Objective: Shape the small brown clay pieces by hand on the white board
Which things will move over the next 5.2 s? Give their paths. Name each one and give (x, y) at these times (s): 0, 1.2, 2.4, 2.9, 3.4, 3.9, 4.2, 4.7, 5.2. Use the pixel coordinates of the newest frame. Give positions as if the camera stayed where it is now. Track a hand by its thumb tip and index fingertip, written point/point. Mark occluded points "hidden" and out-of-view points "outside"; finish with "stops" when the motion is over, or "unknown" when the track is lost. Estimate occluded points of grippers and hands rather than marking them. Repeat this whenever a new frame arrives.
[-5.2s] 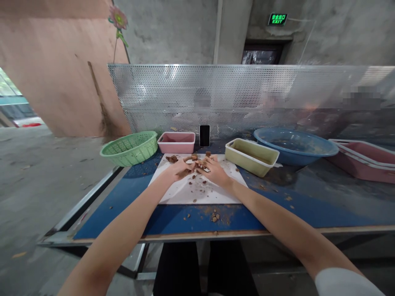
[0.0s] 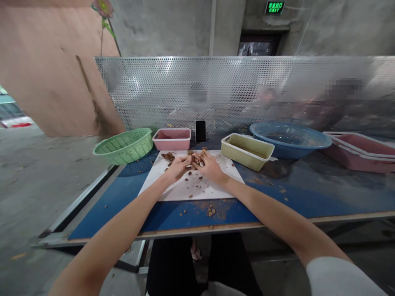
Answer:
right hand: (192, 162)/(192, 157) (192, 162)/(191, 159) (193, 162)/(191, 159) (192, 162)/(191, 161) (192, 164)/(191, 167) (192, 163)/(189, 161) stops

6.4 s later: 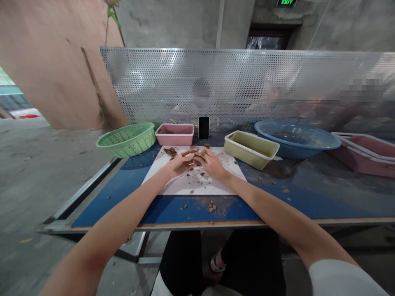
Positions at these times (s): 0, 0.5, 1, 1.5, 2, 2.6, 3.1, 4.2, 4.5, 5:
left hand: (196, 156)/(197, 151) (196, 155)/(196, 150) (195, 154)/(196, 150) (188, 147)/(189, 148) (185, 150)/(186, 148) (186, 151)/(186, 148) (186, 151)/(187, 149) (188, 155)/(189, 151) (188, 162)/(198, 158) (191, 162)/(198, 162)
right hand: (196, 157)/(193, 158) (195, 157)/(193, 156) (194, 158)/(194, 154) (199, 154)/(199, 151) (199, 162)/(199, 162) (200, 163)/(200, 163) (200, 163)/(199, 163) (200, 163)/(200, 163) (203, 161)/(203, 163) (202, 164)/(203, 168)

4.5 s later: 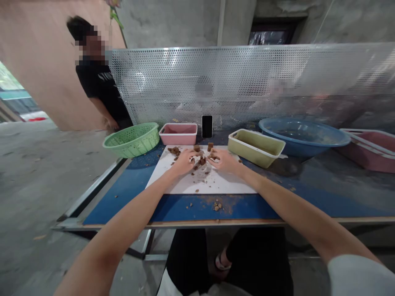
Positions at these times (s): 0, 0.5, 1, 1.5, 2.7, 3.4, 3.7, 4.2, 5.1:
left hand: (193, 160)/(202, 156) (195, 161)/(202, 161) (205, 163)/(202, 163) (207, 156)/(206, 157) (208, 154)/(208, 159) (209, 155)/(208, 160) (208, 153)/(207, 159) (203, 154)/(203, 152) (207, 157)/(206, 156)
right hand: (207, 160)/(207, 162) (206, 162)/(207, 166) (207, 160)/(208, 163) (205, 160)/(205, 153) (207, 158)/(207, 159) (208, 158)/(207, 159) (208, 156)/(207, 157) (203, 162)/(205, 160) (205, 159)/(204, 153)

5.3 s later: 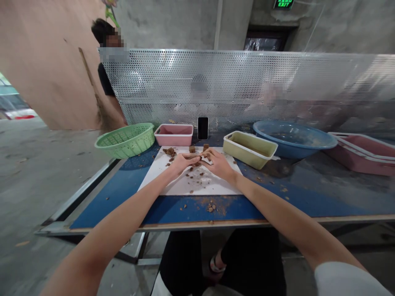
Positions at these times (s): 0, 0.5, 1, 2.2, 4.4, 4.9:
left hand: (202, 158)/(202, 158) (192, 148)/(196, 154) (192, 151)/(196, 155) (190, 159)/(191, 163) unknown

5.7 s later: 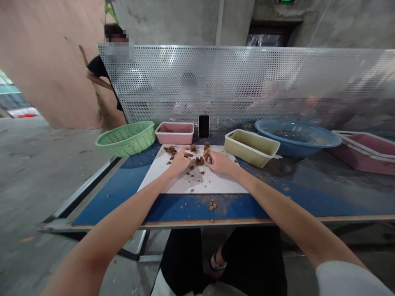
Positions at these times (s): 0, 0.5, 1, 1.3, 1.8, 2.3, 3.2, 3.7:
left hand: (189, 161)/(192, 150) (189, 164)/(196, 155) (189, 161)/(194, 156) (196, 154)/(197, 153) (202, 154)/(201, 152) stops
right hand: (205, 162)/(203, 158) (205, 163)/(203, 158) (203, 160)/(204, 159) (203, 155)/(203, 152) (200, 157)/(201, 153) stops

